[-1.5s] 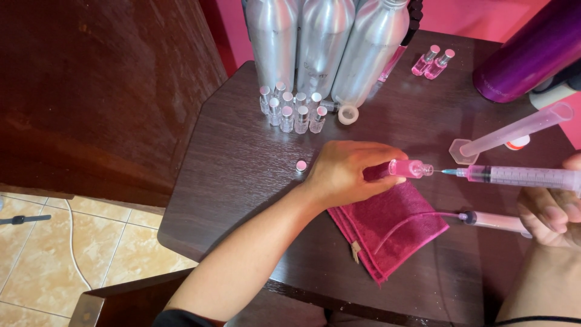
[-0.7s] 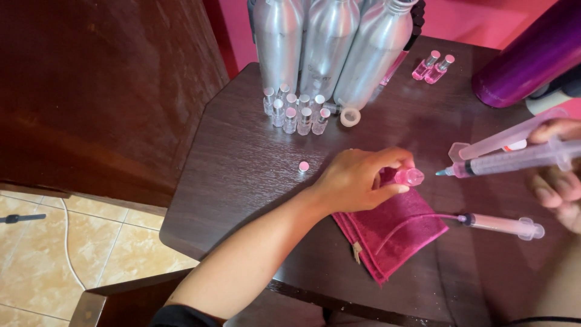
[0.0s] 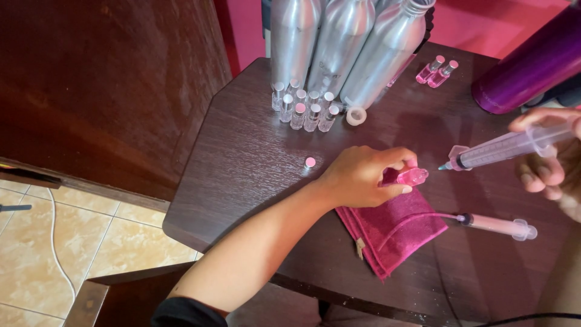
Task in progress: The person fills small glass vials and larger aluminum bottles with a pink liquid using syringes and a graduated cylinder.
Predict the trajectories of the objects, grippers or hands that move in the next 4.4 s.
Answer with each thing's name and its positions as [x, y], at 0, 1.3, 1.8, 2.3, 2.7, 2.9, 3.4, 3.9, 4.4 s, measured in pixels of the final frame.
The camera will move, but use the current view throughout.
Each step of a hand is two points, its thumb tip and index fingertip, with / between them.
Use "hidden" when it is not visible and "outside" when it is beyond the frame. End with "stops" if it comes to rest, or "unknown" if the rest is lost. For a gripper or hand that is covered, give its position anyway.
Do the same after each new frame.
small syringe with needle: [504, 148] hidden hidden [539, 172] [526, 181] [524, 183] [520, 181] [518, 181] [492, 182]
glass vial of pink liquid: [411, 177] [403, 186] [410, 191] stops
clear needle cap: hidden hidden [357, 154] [370, 143] [382, 133] [376, 128] [390, 136] [396, 136] [406, 152]
left hand: [405, 188]/[409, 166] [395, 199]/[399, 181] [378, 211]/[400, 180] [358, 155]/[345, 152] [376, 141]/[379, 121] [379, 125]/[381, 122] [384, 135]/[388, 132] [391, 137]/[393, 134] [405, 155]/[407, 152]

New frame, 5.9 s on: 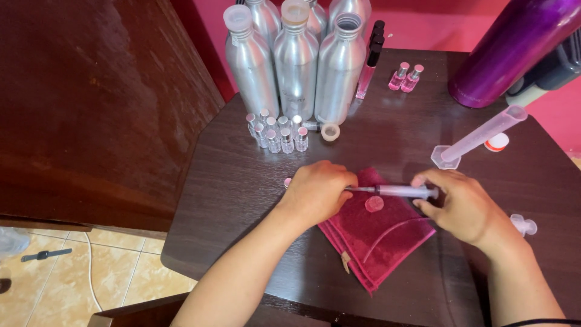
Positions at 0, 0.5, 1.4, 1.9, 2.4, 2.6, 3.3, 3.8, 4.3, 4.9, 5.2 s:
silver vial spray top: [288, 183] hidden hidden hidden hidden hidden hidden hidden [377, 202] [371, 202] [369, 201]
left hand: [348, 192]/[349, 190] [318, 172]/[328, 173] [310, 172]/[324, 176] [314, 168]/[308, 159] [302, 166]/[299, 166] [290, 171]/[302, 173] [292, 171]/[299, 166] [305, 171]/[306, 168] [378, 204]/[382, 201] [367, 205]/[366, 213] [367, 203]/[366, 214]
right hand: [423, 204]/[415, 189] [431, 194]/[429, 179] [432, 185]/[429, 182] [432, 183]/[430, 181] [431, 185]/[427, 183] [421, 192]/[416, 186] [377, 216]/[375, 191] [376, 216]/[373, 191] [377, 218]/[377, 199] [376, 218]/[381, 208] [377, 216]/[376, 202]

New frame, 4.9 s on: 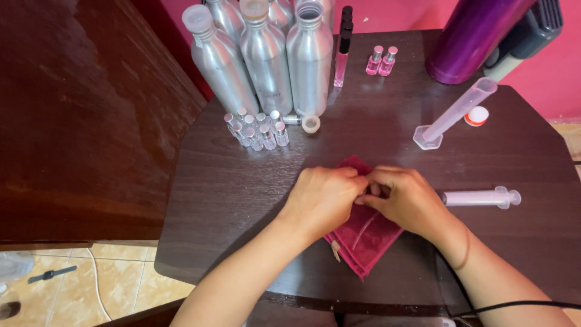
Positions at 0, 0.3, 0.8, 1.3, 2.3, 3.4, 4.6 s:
glass vial of pink liquid: [358, 189] [356, 189] [352, 189] [356, 187] [365, 182] [367, 184] [382, 57]
silver vial spray top: [355, 186] [353, 186] [351, 186] [355, 184] [364, 178] [360, 179] [381, 51]
left hand: [352, 189]/[352, 197] [351, 188]/[351, 198] [348, 162]/[334, 116] [364, 168]/[353, 123] [387, 188]/[382, 168] [367, 183]/[374, 173] [380, 62]/[373, 34]
right hand: [364, 202]/[367, 191] [364, 199]/[362, 187] [355, 199]/[353, 180] [351, 200]/[363, 188] [361, 186]/[365, 165] [381, 170]/[378, 209] [371, 190]/[397, 196]

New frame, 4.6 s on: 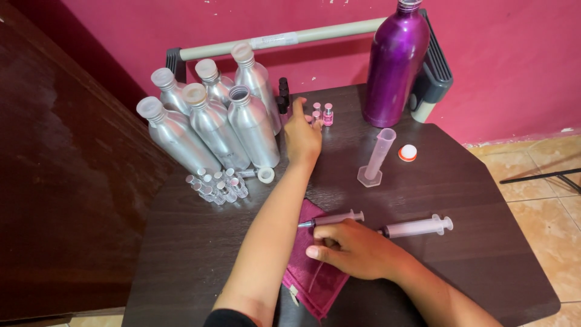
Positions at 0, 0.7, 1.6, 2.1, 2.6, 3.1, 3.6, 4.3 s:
glass vial of pink liquid: [317, 120] [304, 143] stops
silver vial spray top: [316, 114] [302, 135] stops
silver vial spray top: hidden hidden hidden hidden [255, 196] [275, 221] [274, 232] [291, 262]
large syringe with tube: [415, 227] [415, 227] [418, 236] [412, 249] [379, 277] stops
left hand: [317, 124]/[306, 102] [320, 190]/[326, 178] [181, 209]/[186, 193] [238, 195]/[229, 178] [256, 199]/[252, 193] [273, 223]/[272, 219] [276, 237]/[278, 228] [264, 262]/[276, 259]
right hand: [308, 250]/[334, 252] [345, 243]/[365, 240] [446, 243]/[433, 226] [444, 246]/[442, 226] [458, 237]/[467, 208] [465, 240]/[477, 226] [330, 251]/[323, 244] [310, 274]/[307, 256]

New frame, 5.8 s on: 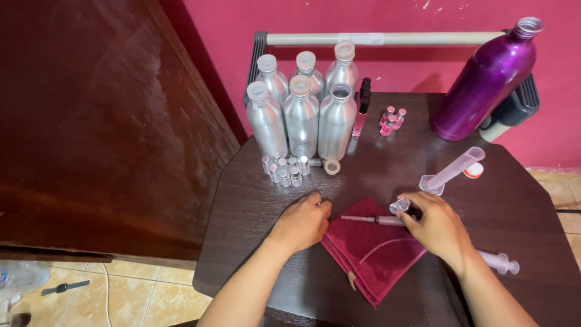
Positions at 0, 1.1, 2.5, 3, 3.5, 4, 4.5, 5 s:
empty clear glass vial: [399, 207] [413, 204] stops
silver vial spray top: hidden [358, 224] hidden [328, 213] stops
left hand: [325, 221]/[325, 215] [360, 229]/[361, 217] [314, 212]/[326, 196] outside [295, 278]/[288, 270] [296, 297]/[285, 296] [330, 296]/[329, 295] [337, 299]/[333, 299]
right hand: [401, 215]/[398, 198] [368, 234]/[369, 232] outside/[574, 260] unknown

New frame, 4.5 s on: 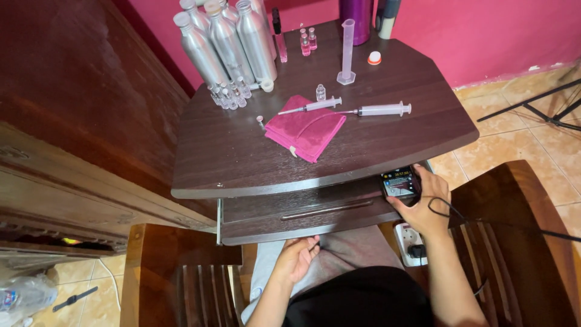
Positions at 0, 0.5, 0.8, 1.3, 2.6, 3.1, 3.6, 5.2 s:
large syringe with tube: [383, 110] [383, 110] [383, 110] [383, 110] [383, 110] [383, 110] [355, 146] hidden
left hand: [314, 241]/[312, 239] [321, 242]/[318, 243] [324, 243]/[317, 246] [323, 254]/[326, 238] [306, 211]/[313, 215] [313, 213]/[317, 219] [322, 228]/[323, 233] [98, 189]/[103, 177]
right hand: [388, 197]/[415, 166] [394, 192]/[415, 167] [386, 204]/[392, 210] [381, 208]/[386, 229] outside/[342, 320] [471, 158]/[468, 144] [411, 155]/[414, 128] unknown

